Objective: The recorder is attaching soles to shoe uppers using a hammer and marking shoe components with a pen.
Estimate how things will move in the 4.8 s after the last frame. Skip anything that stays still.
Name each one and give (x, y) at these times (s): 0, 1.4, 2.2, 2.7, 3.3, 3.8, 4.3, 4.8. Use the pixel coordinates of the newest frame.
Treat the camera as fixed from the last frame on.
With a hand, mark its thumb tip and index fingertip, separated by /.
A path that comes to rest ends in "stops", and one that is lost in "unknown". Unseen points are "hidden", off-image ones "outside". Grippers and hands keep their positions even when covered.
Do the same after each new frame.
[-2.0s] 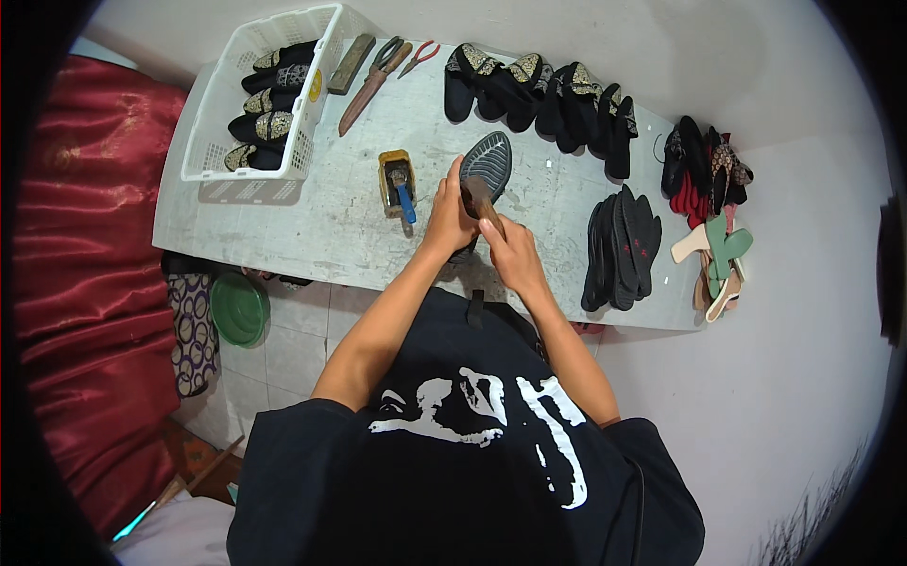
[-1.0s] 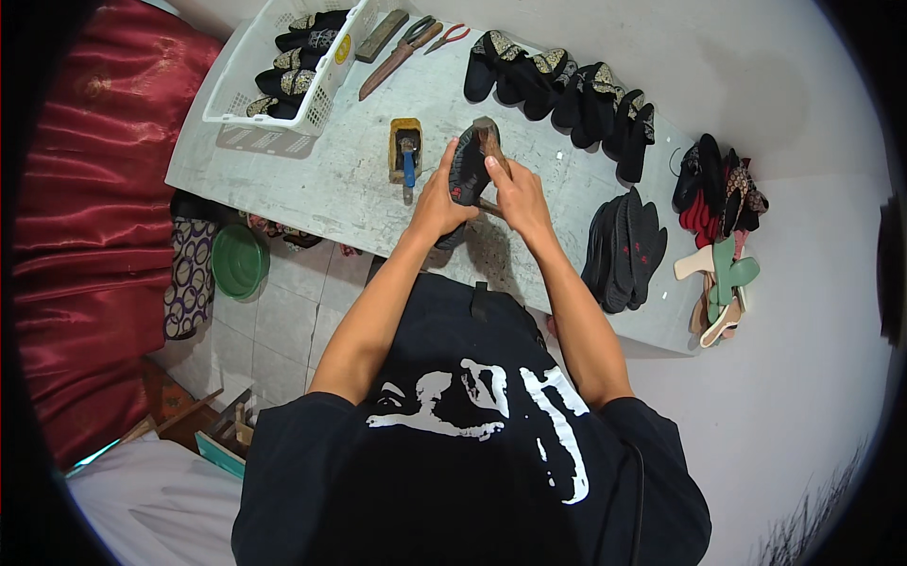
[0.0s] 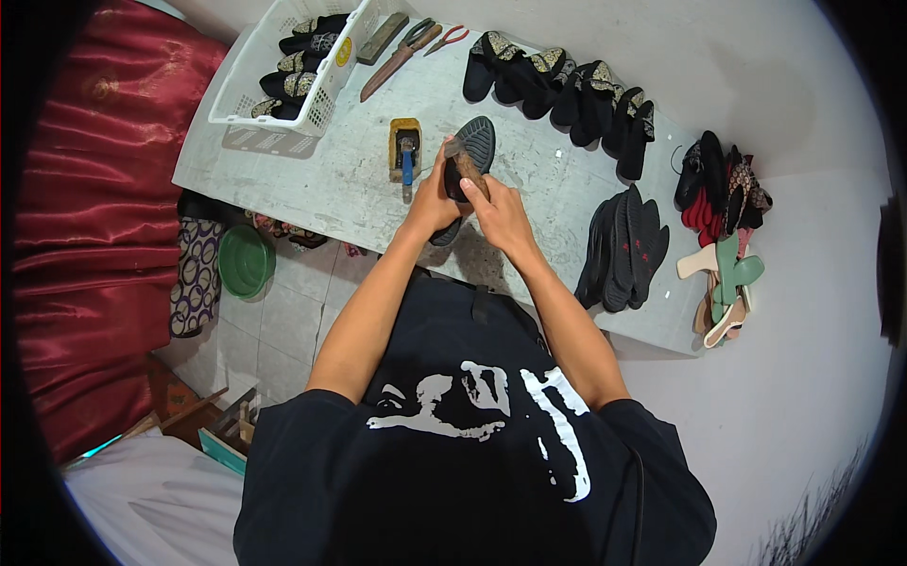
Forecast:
black shoe with ribbed sole: (462, 177) (463, 180) (464, 186) (467, 178) (477, 163) (490, 144) stops
wooden-handled hammer: (473, 175) (480, 209) (486, 154) (460, 210) (462, 214) (463, 220) (470, 227) (490, 204)
left hand: (473, 205)/(444, 135) (475, 208)/(448, 136) (459, 179)/(459, 133) (456, 174)/(459, 171) (467, 154)/(468, 149) (478, 129)/(481, 127) (478, 125)/(471, 120) (476, 125)/(470, 121)
right hand: (467, 180)/(479, 198) (471, 209)/(474, 224) (476, 157)/(471, 181) (452, 209)/(453, 230) (453, 215)/(454, 237) (452, 220)/(453, 241) (460, 227)/(460, 246) (482, 202)/(471, 224)

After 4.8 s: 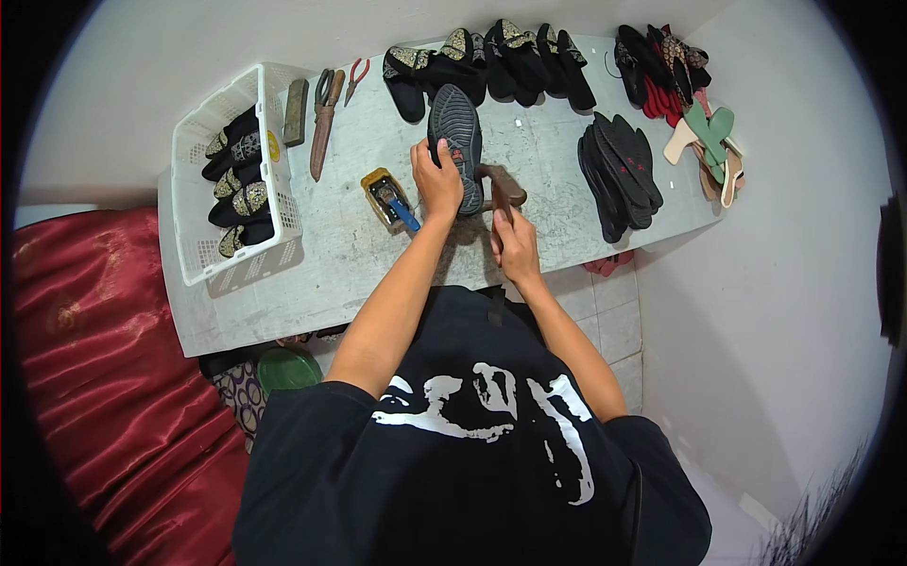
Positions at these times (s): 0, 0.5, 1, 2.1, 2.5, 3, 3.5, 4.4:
black shoe with ribbed sole: (456, 147) (455, 147) (457, 149) (460, 150) (462, 160) (461, 182) (460, 197) (462, 195)
wooden-handled hammer: (502, 204) (492, 141) (490, 228) (478, 207) (481, 187) (474, 177) (477, 153) (504, 186)
left hand: (441, 141)/(430, 140) (441, 140)/(429, 139) (439, 140)/(437, 141) (436, 142)/(437, 150) (443, 153)/(438, 159) (443, 177)/(438, 181) (442, 189)/(437, 185) (442, 189)/(440, 187)
right hand: (497, 207)/(495, 230) (492, 142)/(491, 176) (485, 232)/(490, 248) (474, 217)/(488, 232) (476, 194)/(491, 210) (469, 184)/(482, 198) (471, 159)/(480, 175) (503, 196)/(504, 223)

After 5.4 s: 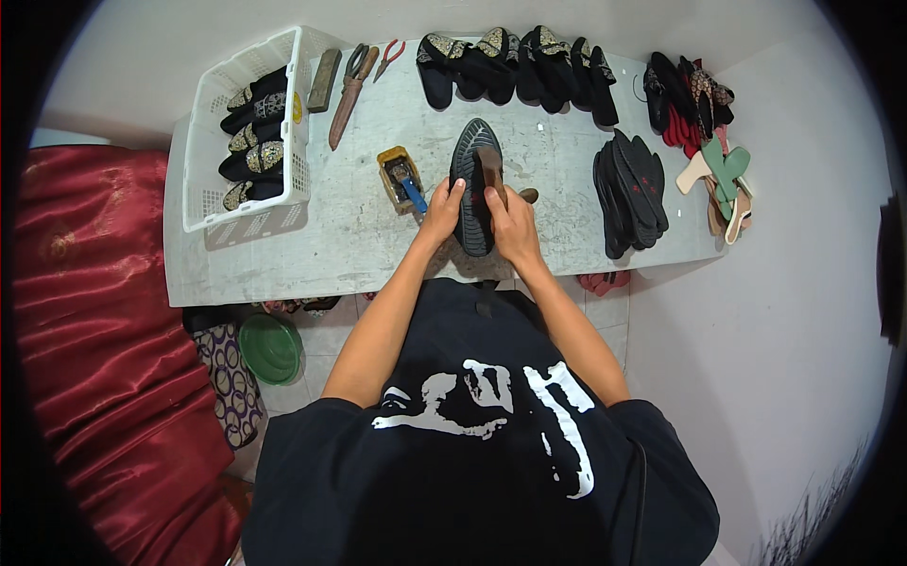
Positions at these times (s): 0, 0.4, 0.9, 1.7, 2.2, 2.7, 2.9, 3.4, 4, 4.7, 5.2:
black shoe with ribbed sole: (475, 188) (475, 189) (477, 181) (477, 141) (476, 142) (477, 140) (478, 141) (477, 141) (477, 146) (476, 173) (474, 182)
wooden-handled hammer: (495, 181) (491, 166) (496, 214) (499, 196) (505, 219) (498, 227) (501, 220) (498, 198) (494, 185) (487, 163) (500, 168)
left hand: (460, 178)/(468, 180) (462, 180)/(471, 181) (461, 174)/(463, 185) (457, 128)/(462, 139) (458, 126)/(460, 141) (457, 127)/(459, 145) (457, 126)/(459, 144) (456, 127)/(459, 144) (458, 132)/(458, 144) (458, 161)/(456, 166) (458, 175)/(456, 181)
right hand: (489, 190)/(493, 207) (485, 173)/(490, 194) (487, 218)/(495, 233) (496, 204)/(501, 222) (497, 222)/(501, 238) (492, 232)/(500, 245) (494, 224)/(501, 240) (495, 204)/(500, 220) (485, 189)/(494, 203) (482, 173)/(494, 187) (494, 175)/(500, 191)

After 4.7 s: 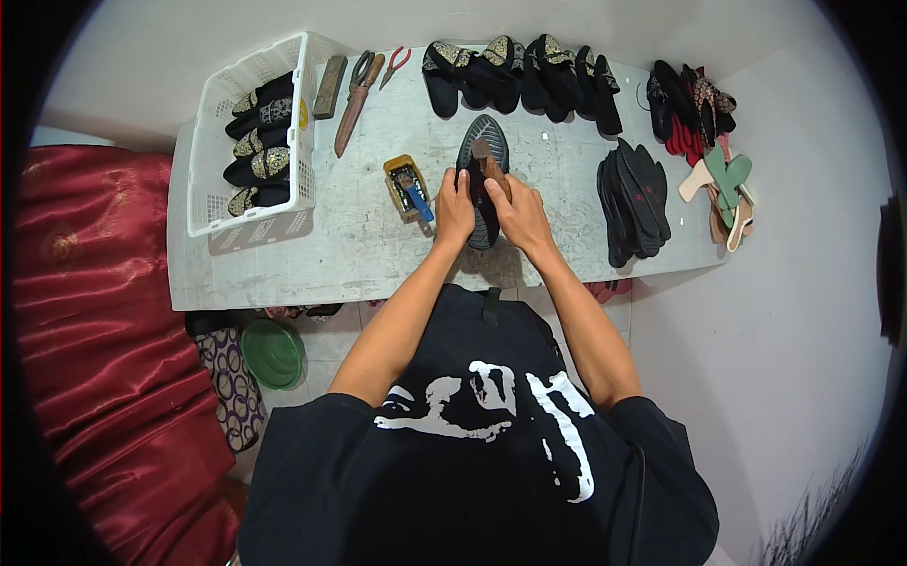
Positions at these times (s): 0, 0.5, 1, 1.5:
wooden-handled hammer: (493, 173) (506, 178) (491, 207) (523, 236)
right hand: (488, 183)/(499, 196) (501, 185)/(506, 201) (488, 212)/(493, 226) (519, 245)/(512, 259)

